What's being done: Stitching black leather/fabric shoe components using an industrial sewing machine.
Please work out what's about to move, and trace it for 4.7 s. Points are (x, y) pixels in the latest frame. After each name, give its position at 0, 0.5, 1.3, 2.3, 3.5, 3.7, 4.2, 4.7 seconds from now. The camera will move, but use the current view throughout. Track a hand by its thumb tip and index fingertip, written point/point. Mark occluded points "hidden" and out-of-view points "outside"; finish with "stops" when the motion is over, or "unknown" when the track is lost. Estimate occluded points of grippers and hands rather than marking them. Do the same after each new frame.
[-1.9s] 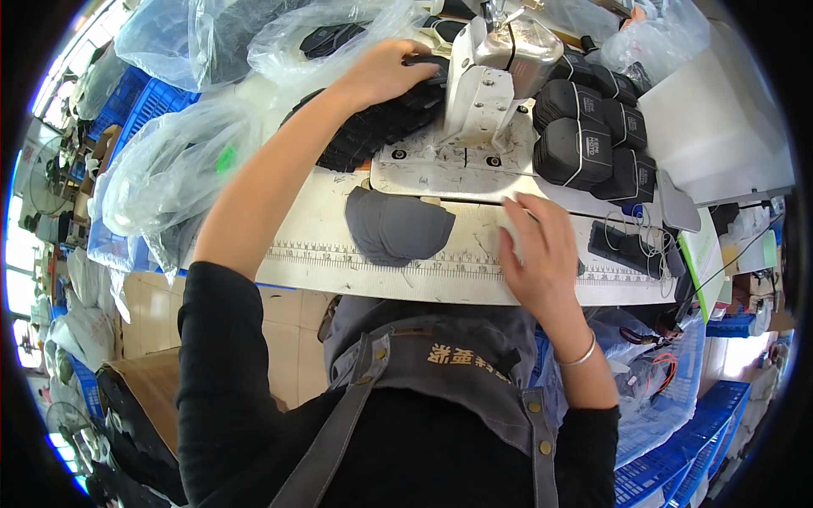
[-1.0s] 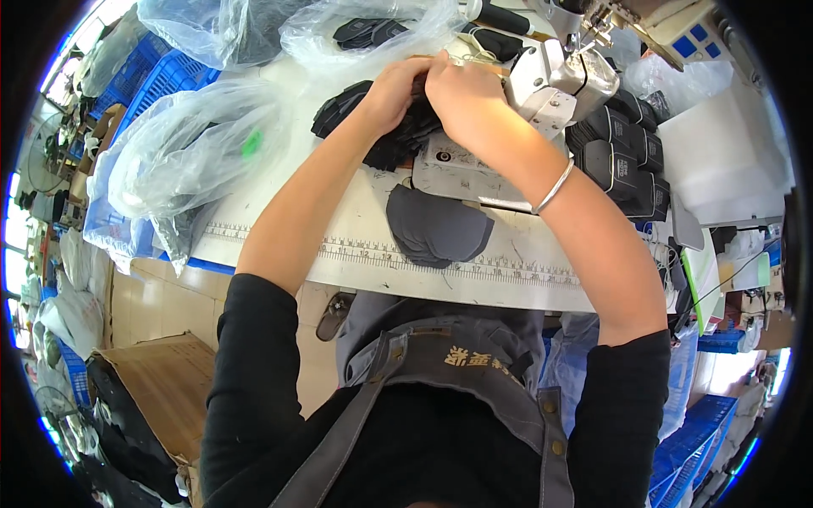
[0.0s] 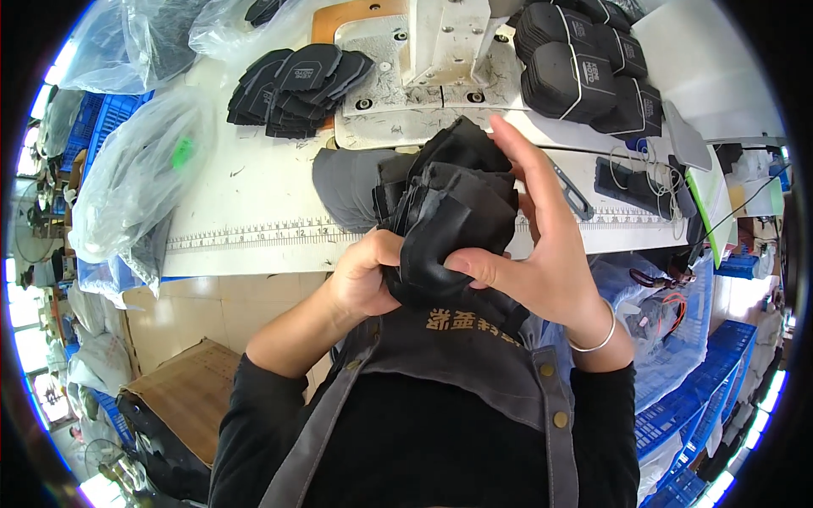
stack of black leather shoe pieces: (451, 213) (448, 216) (432, 225) (425, 221) stops
left hand: (403, 242)/(475, 215) (425, 273)/(477, 201) (433, 270)/(470, 218) (411, 274)/(483, 213) (438, 255)/(462, 213) (432, 264)/(469, 214) (418, 271)/(453, 215) (441, 268)/(459, 191)
right hand: (462, 262)/(485, 133) (467, 280)/(522, 143) (564, 250)/(578, 212) (514, 320)/(508, 301) (529, 259)/(553, 229) (584, 230)/(588, 185) (605, 301)/(579, 274) (547, 276)/(565, 225)

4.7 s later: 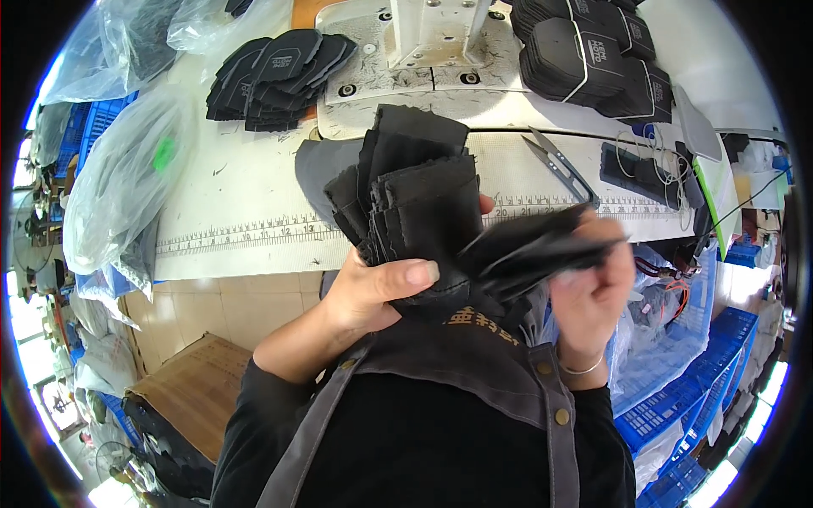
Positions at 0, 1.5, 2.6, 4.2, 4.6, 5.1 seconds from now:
stack of black leather shoe pieces: (419, 213) (425, 215) (416, 215) (419, 217) (417, 218) (437, 217)
left hand: (436, 273)/(456, 182) (420, 255)/(442, 199) (406, 257)/(461, 181) (415, 258)/(460, 203) (400, 263)/(447, 202) (433, 259)/(453, 204)
right hand: (553, 277)/(574, 221) (570, 248)/(569, 195) (608, 240)/(594, 179) (581, 251)/(572, 196) (633, 258)/(616, 207) (557, 258)/(548, 201)

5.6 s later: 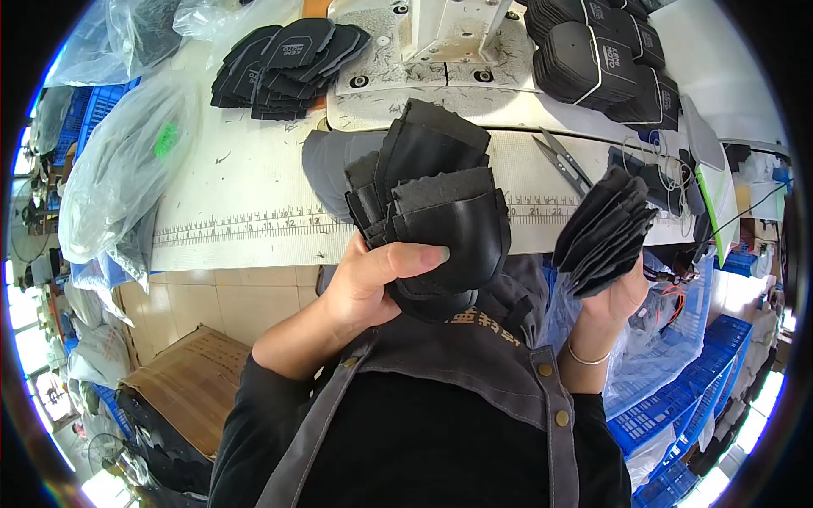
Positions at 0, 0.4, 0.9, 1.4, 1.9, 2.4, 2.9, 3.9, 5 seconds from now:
stack of black leather shoe pieces: (434, 211) (443, 213) (453, 212) (463, 215) (441, 212) (441, 214) (461, 214) (443, 203) (434, 188)
left hand: (432, 256)/(458, 202) (442, 258)/(466, 207) (442, 259)/(469, 207) (445, 263)/(465, 215) (459, 248)/(485, 194) (434, 248)/(479, 209) (444, 262)/(469, 204) (432, 247)/(480, 178) (427, 204)/(482, 172)
right hand: (635, 266)/(614, 194) (616, 301)/(582, 219) (575, 258)/(571, 196) (588, 270)/(588, 206) (645, 269)/(628, 203) (666, 296)/(640, 253) (586, 265)/(585, 200) (580, 362)/(588, 327) (561, 287)/(573, 221)

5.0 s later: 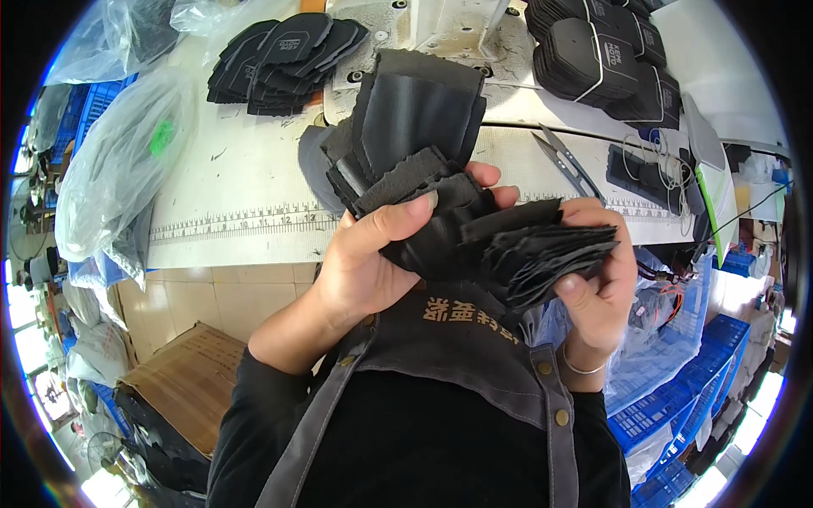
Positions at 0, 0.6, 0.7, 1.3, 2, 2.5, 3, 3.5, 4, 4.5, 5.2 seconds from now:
stack of black leather shoe pieces: (432, 184) (437, 174) (447, 188) (452, 184) (442, 182) (463, 186) (449, 189) (456, 169) (512, 206) (480, 221) (508, 225)
left hand: (424, 201)/(481, 168) (433, 190)/(482, 173) (424, 179)/(487, 175) (405, 146)/(497, 152) (389, 144)/(496, 148) (407, 143)/(493, 149) (398, 152)/(480, 144) (421, 180)/(494, 167) (481, 222)/(507, 214) (469, 232)/(505, 202) (476, 235)/(490, 195)
right hand: (561, 286)/(574, 219) (595, 322)/(585, 246) (549, 309)/(549, 234) (530, 278)/(542, 213) (530, 302)/(545, 228) (528, 285)/(539, 206) (506, 290)/(528, 224) (596, 289)/(581, 209) (589, 257)/(598, 173) (674, 262)/(668, 196) (593, 275)/(592, 187)

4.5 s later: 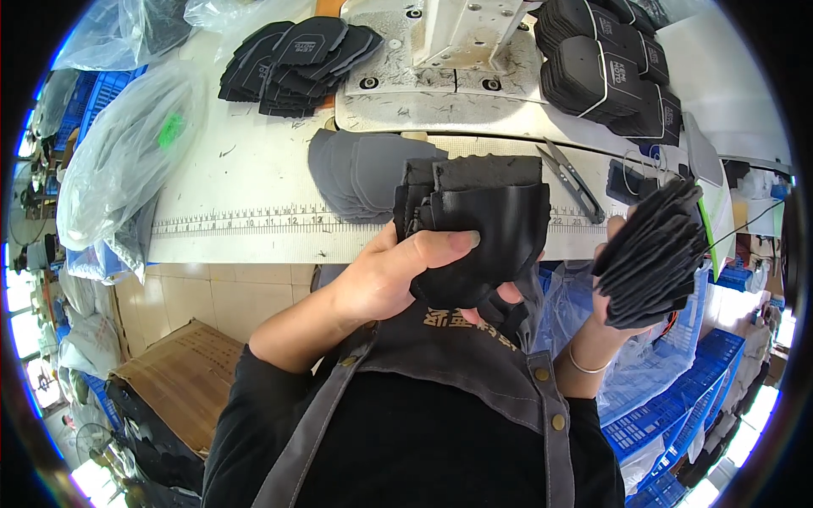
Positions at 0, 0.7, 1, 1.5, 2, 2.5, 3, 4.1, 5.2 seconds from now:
stack of black leather shoe pieces: (483, 229) (512, 233) (478, 225) (472, 226) (470, 221) (509, 224) (475, 211) (464, 205) (413, 134)
left hand: (473, 238)/(507, 211) (479, 241)/(493, 203) (468, 243)/(519, 202) (466, 237)/(508, 200) (455, 235)/(482, 196) (474, 223)/(501, 204) (463, 199)/(500, 185) (461, 208)/(511, 192) (436, 182)/(368, 77)
right hand: (668, 272)/(664, 209) (590, 283)/(591, 199) (662, 287)/(654, 228) (659, 268)/(654, 220) (655, 265)/(633, 211) (591, 272)/(584, 195) (670, 289)/(659, 225) (632, 286)/(617, 213) (513, 222)/(515, 121)

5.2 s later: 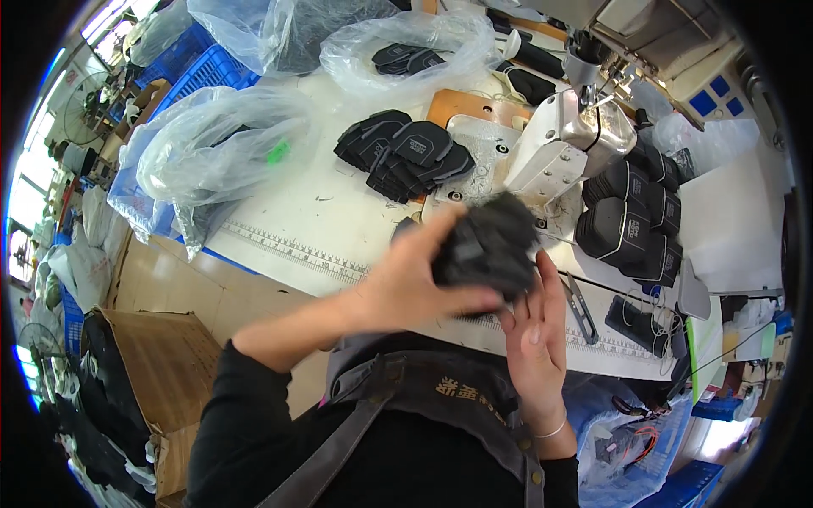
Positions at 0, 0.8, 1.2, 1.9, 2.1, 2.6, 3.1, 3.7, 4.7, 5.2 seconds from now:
stack of black leather shoe pieces: (486, 251) (394, 54) (390, 61) (390, 61) (390, 61) (390, 61) (390, 61) (390, 61) (390, 61) hidden
stack of black leather shoe pieces: (404, 155) (404, 155) (404, 155) (385, 143) (380, 135) (383, 155) (391, 156) (476, 277) (482, 309) (475, 306)
left hand: (488, 286)/(464, 197) (386, 81)/(364, 40) (385, 122)/(358, 119) (376, 110)/(385, 114) (366, 104)/(378, 120) (381, 188)/(385, 101) (403, 198)/(369, 96) (456, 311)/(485, 209) (447, 293)/(510, 255) (445, 316)/(506, 255)
right hand: (530, 325)/(550, 257) (540, 347)/(530, 328) (492, 305)/(494, 258) (385, 186)/(408, 120) (376, 180)/(400, 115) (398, 187)/(395, 142) (400, 191)/(403, 103) (491, 319)/(528, 194) (489, 328)/(516, 292) (493, 331)/(532, 313)

